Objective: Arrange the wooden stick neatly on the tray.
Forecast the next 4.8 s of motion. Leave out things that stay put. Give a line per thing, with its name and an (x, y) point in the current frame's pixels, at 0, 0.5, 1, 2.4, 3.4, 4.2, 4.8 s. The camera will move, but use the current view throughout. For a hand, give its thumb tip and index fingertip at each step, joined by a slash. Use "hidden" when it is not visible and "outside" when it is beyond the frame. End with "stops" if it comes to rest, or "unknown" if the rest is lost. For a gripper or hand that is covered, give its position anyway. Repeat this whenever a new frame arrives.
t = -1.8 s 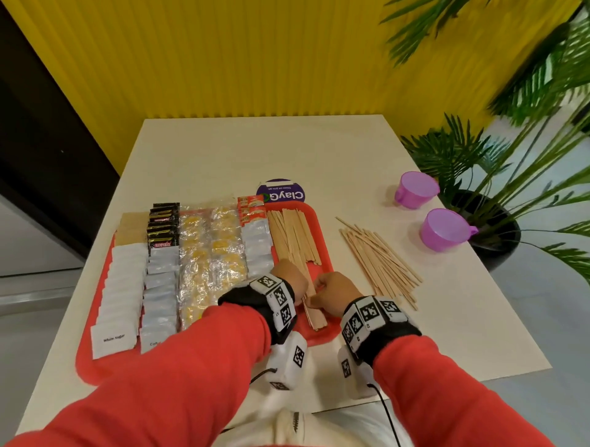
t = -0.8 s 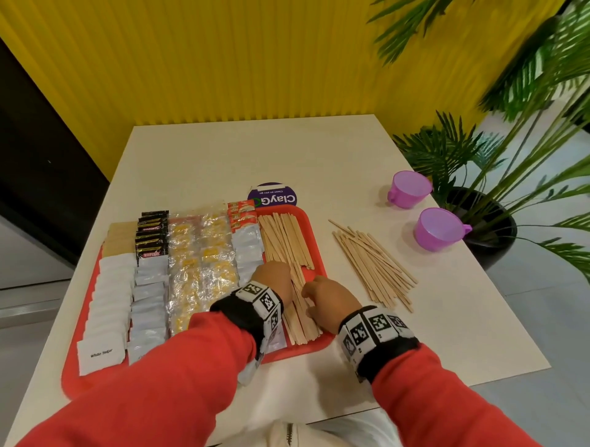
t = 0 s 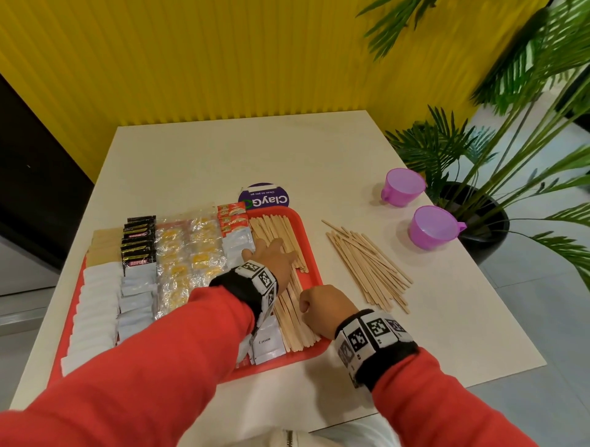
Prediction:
bunch of wooden stir sticks: hidden hidden hidden (356, 252) (377, 236) (348, 215) (344, 222)
left hand: (275, 274)/(296, 253) (279, 269)/(300, 255) (273, 274)/(299, 255) (350, 269)/(344, 249) (355, 251)/(346, 238) (362, 201)/(375, 215) (358, 221)/(350, 229)
right hand: (309, 307)/(302, 310) (309, 300)/(298, 295) (313, 300)/(304, 300) (354, 264)/(368, 250) (381, 245)/(379, 243) (355, 224)/(341, 220) (355, 186)/(356, 148)

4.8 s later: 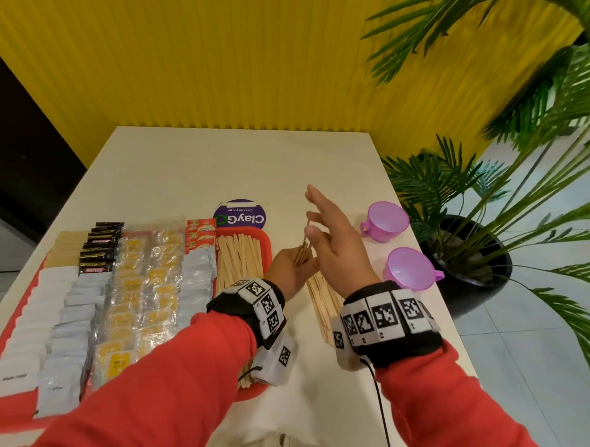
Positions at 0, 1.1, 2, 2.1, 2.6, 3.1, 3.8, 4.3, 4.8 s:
bunch of wooden stir sticks: (302, 258) (297, 273) (242, 287) (239, 293) (237, 331) (239, 342) (242, 342) (245, 342) hidden
left hand: (320, 258)/(305, 267) (295, 270)/(303, 280) (249, 275)/(258, 267) (244, 285)/(252, 277) (242, 319)/(242, 308) (221, 327)/(222, 295) (213, 329)/(225, 315) (226, 325)/(234, 312) (296, 299)/(301, 286)
right hand: (308, 226)/(308, 188) (299, 264)/(286, 263) (248, 306)/(251, 299) (244, 315)/(247, 313) (234, 345)/(235, 343) (256, 349)/(254, 351) (253, 354)/(261, 331) (273, 321)/(276, 304) (317, 310)/(352, 299)

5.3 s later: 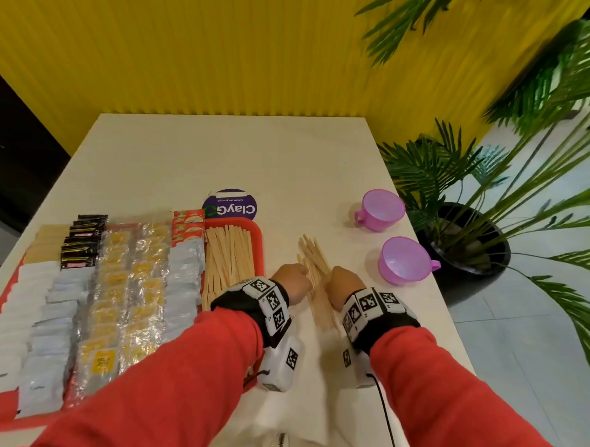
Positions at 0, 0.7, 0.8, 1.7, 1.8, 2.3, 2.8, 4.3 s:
bunch of wooden stir sticks: (320, 267) (299, 234) (293, 236) (282, 249) (283, 249) (284, 245) (288, 231) (289, 251)
left hand: (302, 287)/(303, 272) (315, 231)/(330, 240) (305, 227)/(321, 239) (297, 240)/(300, 247) (298, 238)/(300, 250) (317, 245)/(308, 246) (303, 221)/(310, 232) (290, 249)/(297, 259)
right hand: (333, 280)/(334, 280) (300, 249)/(292, 238) (305, 255)/(302, 244) (329, 276)/(328, 272) (327, 276)/(326, 273) (315, 257)/(322, 262) (291, 250)/(286, 235) (291, 238)/(282, 240)

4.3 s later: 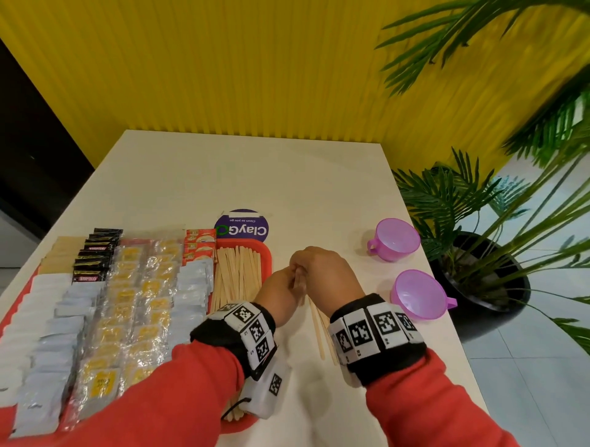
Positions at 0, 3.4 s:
bunch of wooden stir sticks: (299, 279) (249, 282)
left hand: (300, 276)/(306, 288) (235, 270)/(233, 262)
right hand: (302, 266)/(292, 267) (266, 279)/(265, 267)

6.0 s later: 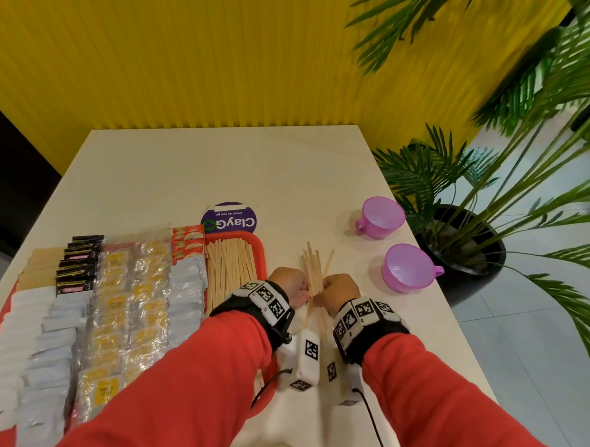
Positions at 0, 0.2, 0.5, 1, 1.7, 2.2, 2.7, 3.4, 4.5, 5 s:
bunch of wooden stir sticks: (315, 281) (324, 280) (353, 274) (366, 270) (366, 274) (368, 274) (332, 248) (327, 253) (301, 267) (233, 331)
left hand: (302, 278)/(302, 280) (299, 280)/(306, 280) (316, 277)/(311, 284) (319, 281)/(322, 284) (320, 273)/(321, 276) (320, 280)/(319, 284) (334, 264)/(334, 257) (336, 263)/(341, 258) (305, 257)/(308, 252) (241, 300)/(238, 275)
right hand: (313, 304)/(315, 300) (319, 303)/(325, 299) (349, 280)/(343, 276) (365, 281)/(353, 270) (359, 286)/(353, 277) (360, 285)/(352, 275) (325, 260)/(323, 267) (322, 268)/(318, 250) (299, 277)/(297, 279) (233, 327)/(240, 336)

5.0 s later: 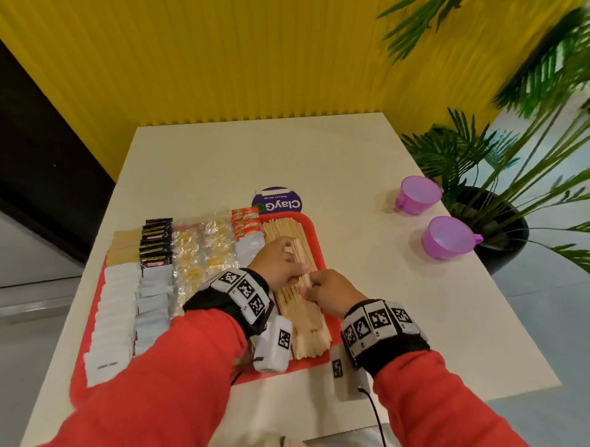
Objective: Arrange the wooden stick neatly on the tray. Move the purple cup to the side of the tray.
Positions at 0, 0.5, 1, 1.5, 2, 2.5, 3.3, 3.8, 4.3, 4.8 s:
red tray of sachets: (203, 299) (203, 299) (203, 299) (203, 299) (203, 299) (215, 290) (236, 268) (233, 243) (230, 212) (230, 192)
bunch of wooden stir sticks: (307, 290) (297, 309) (304, 312) (307, 313) hidden hidden hidden hidden hidden hidden
left hand: (308, 266)/(302, 246) (282, 286)/(283, 263) (291, 308)/(294, 295) (298, 311)/(302, 288) (240, 269)/(247, 258) (156, 293)/(150, 265) (193, 347)/(147, 278) (190, 312)/(118, 279) (189, 266)/(128, 238) (189, 237)/(133, 211)
right hand: (302, 289)/(314, 295) (301, 318)/(304, 319) (320, 308)/(319, 306) (307, 316)/(313, 297) (335, 298)/(333, 289) (332, 290)/(336, 286) (315, 311)/(342, 271) (310, 299)/(336, 247) (298, 258)/(325, 215) (293, 232)/(318, 195)

